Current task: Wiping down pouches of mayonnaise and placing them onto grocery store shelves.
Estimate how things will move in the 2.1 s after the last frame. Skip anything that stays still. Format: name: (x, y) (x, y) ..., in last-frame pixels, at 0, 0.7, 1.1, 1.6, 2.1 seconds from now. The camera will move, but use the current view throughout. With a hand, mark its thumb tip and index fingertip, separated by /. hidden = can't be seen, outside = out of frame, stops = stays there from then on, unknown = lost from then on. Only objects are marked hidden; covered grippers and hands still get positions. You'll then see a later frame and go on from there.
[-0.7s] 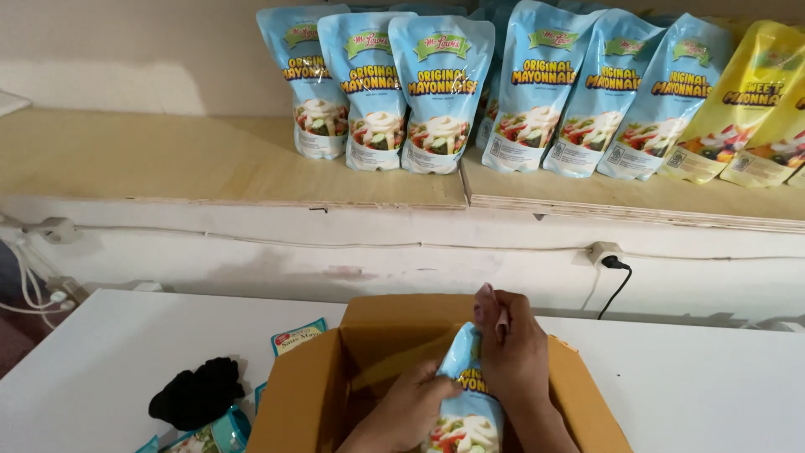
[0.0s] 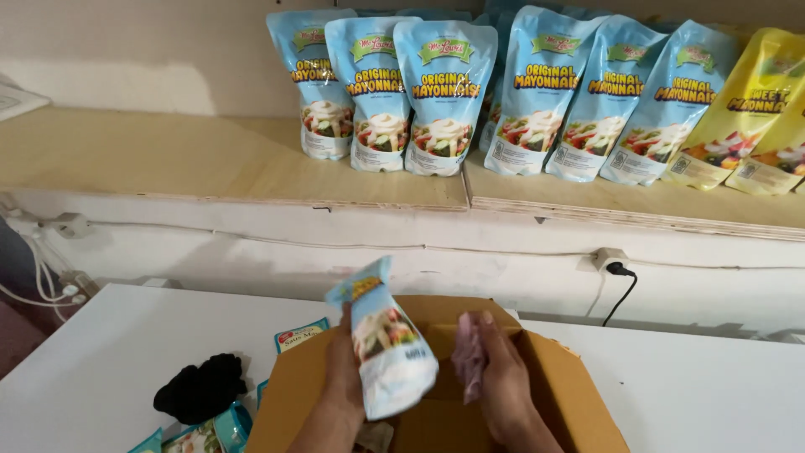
light blue mayonnaise pouch: (384, 337) (448, 362) (466, 383) (451, 379) (416, 339)
small pink cloth: (468, 356) (460, 343) (459, 329) (459, 311) (446, 320)
left hand: (348, 308)/(383, 308) (442, 353)/(466, 343) (438, 400)/(480, 383) (471, 401)/(484, 373) (406, 322)/(434, 333)
right hand: (474, 326)/(457, 328) (458, 345)/(452, 312) (486, 315)/(477, 298) (467, 321)/(453, 299) (436, 359)/(423, 337)

